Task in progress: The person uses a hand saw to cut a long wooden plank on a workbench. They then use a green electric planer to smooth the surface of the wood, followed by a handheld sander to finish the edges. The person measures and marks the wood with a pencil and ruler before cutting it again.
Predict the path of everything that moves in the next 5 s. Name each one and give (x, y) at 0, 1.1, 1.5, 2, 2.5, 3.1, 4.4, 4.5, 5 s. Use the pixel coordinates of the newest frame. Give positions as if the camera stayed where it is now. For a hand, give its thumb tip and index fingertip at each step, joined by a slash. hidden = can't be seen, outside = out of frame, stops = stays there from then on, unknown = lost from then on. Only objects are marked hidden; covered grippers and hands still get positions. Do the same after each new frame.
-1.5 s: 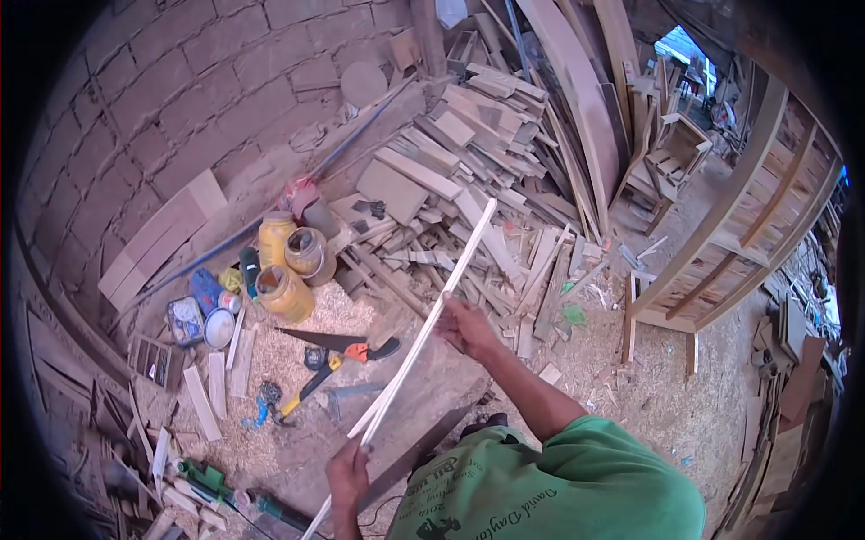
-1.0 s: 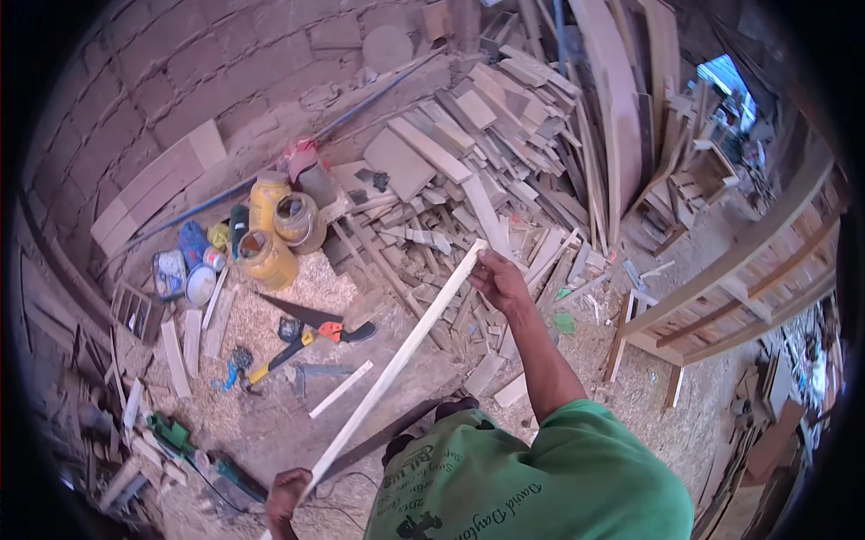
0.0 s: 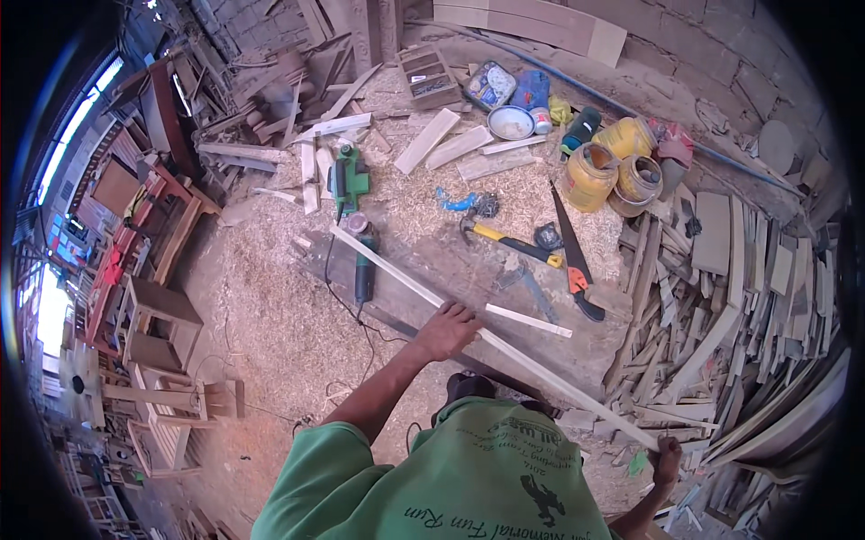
long thin wooden strip: (492, 339) (450, 309) (444, 303) (420, 328) (379, 302) (363, 299) (416, 307) (422, 307) (458, 318)
teal handheld grinder sander: (364, 262) (364, 262) (368, 265) (348, 343) (292, 265) (309, 227) (300, 224) stops
left hand: (473, 339)/(480, 321) (410, 282)/(391, 249) (388, 285)/(374, 284) (361, 354)/(362, 358) (307, 269)/(310, 276) (323, 222)/(325, 239) (403, 309)/(417, 300) (403, 306)/(418, 298) (479, 298)/(484, 275)
right hand: (663, 435)/(663, 445) (607, 461)/(623, 449) (615, 451)/(627, 438) (597, 416)/(606, 403) (554, 383)/(567, 377) (534, 381)/(547, 378) (543, 367)/(554, 349) stops

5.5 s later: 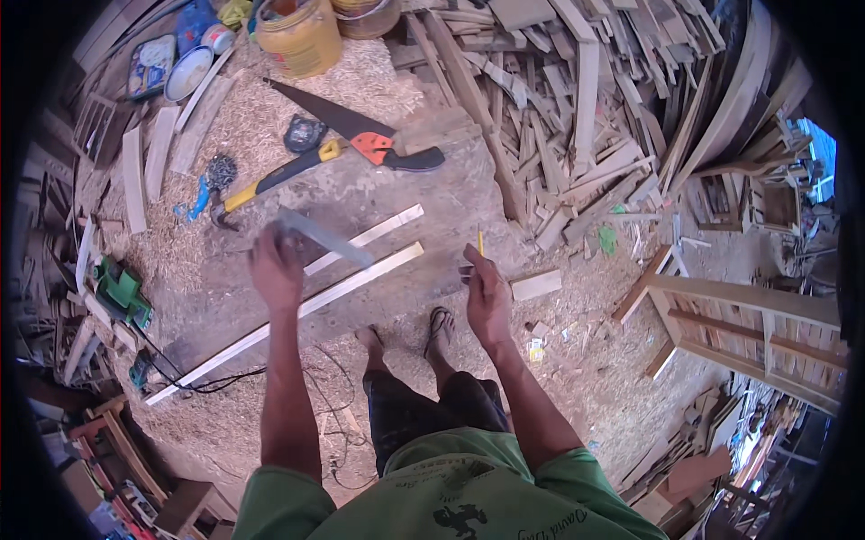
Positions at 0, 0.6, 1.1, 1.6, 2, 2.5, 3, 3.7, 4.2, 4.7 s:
long thin wooden strip: (300, 310) (294, 312) (297, 311) (283, 319) (276, 326) (276, 327) (330, 316) (278, 250) (328, 192) (338, 185)
metal try square: (319, 235) (421, 271) (417, 270) (421, 272) (378, 250) (267, 216) stops
yellow pencil: (480, 244) (469, 273) (432, 258) (426, 253) (597, 247) hidden hidden hidden hidden hidden
hand saw with orange and black handle: (353, 127) (353, 127) (353, 127) (353, 127) (353, 127) (353, 127) (353, 127) (370, 130) (530, 159) (553, 223)
left hand: (292, 242)/(284, 227) (386, 264)/(384, 236) (396, 258)/(388, 237) (400, 257)/(392, 237) (344, 247)/(330, 234) (325, 310)/(328, 288) (444, 288)/(451, 276) (484, 234)/(478, 232) (402, 186)/(419, 162) (398, 177)/(403, 155)
right hand: (471, 273)/(470, 247) (483, 290)/(479, 274) (448, 283)/(443, 256) (452, 284)/(436, 258) (604, 288)/(591, 267) unknown

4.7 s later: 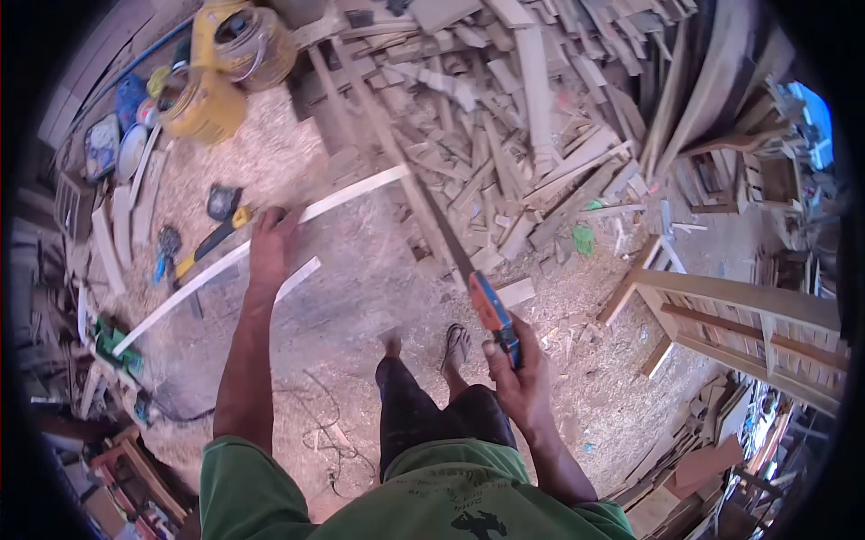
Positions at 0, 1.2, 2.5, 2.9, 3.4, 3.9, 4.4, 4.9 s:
hand saw with orange and black handle: (461, 263) (468, 263) (460, 263) (460, 266) (463, 270) (466, 278) (466, 286) (471, 292)
left hand: (308, 228)/(311, 205) (294, 237)/(303, 211) (388, 175)/(357, 167) (388, 172)/(358, 168) (387, 175)/(357, 166) (388, 173)/(359, 166) (387, 179)/(360, 167) (386, 184)/(364, 167)
right hand: (498, 346)/(514, 315) (498, 347)/(507, 317) (518, 343)/(517, 319) (514, 342)/(512, 323) (509, 334)/(507, 315) (507, 338)/(507, 321) (502, 342)/(503, 325) (506, 353)/(506, 336)

